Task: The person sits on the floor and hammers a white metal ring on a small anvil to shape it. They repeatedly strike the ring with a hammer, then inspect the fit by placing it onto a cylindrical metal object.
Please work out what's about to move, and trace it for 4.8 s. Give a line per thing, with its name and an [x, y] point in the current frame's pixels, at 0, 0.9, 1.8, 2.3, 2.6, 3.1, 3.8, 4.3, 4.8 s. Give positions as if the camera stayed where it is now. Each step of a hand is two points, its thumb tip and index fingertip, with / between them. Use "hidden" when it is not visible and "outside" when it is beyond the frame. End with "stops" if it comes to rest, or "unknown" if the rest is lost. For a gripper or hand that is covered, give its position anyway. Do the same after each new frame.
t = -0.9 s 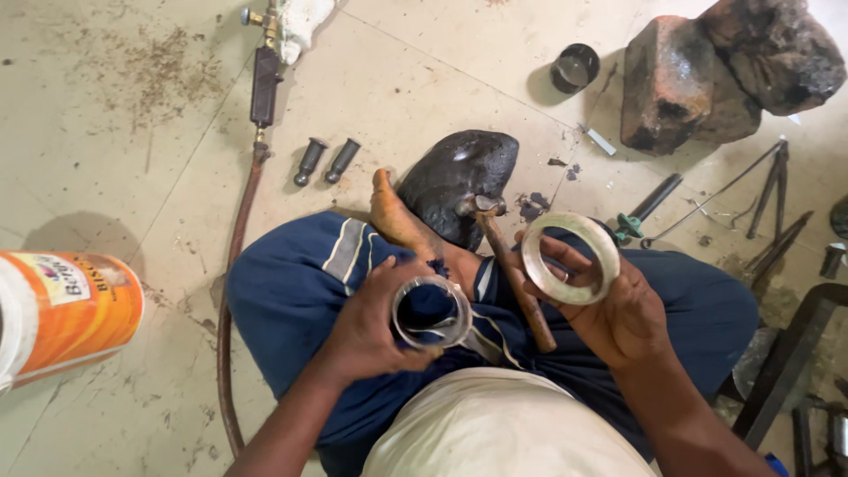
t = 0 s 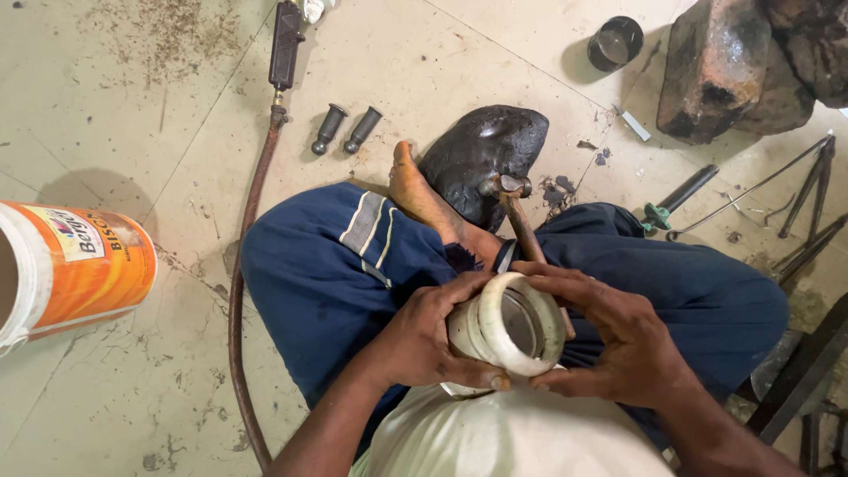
white metal ring: [522, 323] [520, 354] [505, 373] [506, 356] [509, 336] [509, 303] [495, 298] [493, 305] [495, 313]
cylindrical metal vessel: [482, 342] [501, 358] [487, 369] [491, 356] [491, 346] [477, 348] [473, 347] [468, 339] [470, 347]
left hand: [501, 386]/[492, 281] [495, 409]/[511, 311] [477, 417]/[502, 316] [480, 412]/[503, 310] [491, 400]/[506, 308] [497, 361]/[507, 299] [491, 350]/[496, 300] [484, 366]/[492, 279] [486, 379]/[493, 291]
right hand: [537, 384]/[532, 282] [525, 422]/[556, 289] [519, 441]/[538, 328] [516, 426]/[531, 302] [517, 402]/[521, 283] [528, 344]/[518, 273] [511, 331]/[500, 274] [535, 348]/[527, 261] [534, 361]/[522, 279]

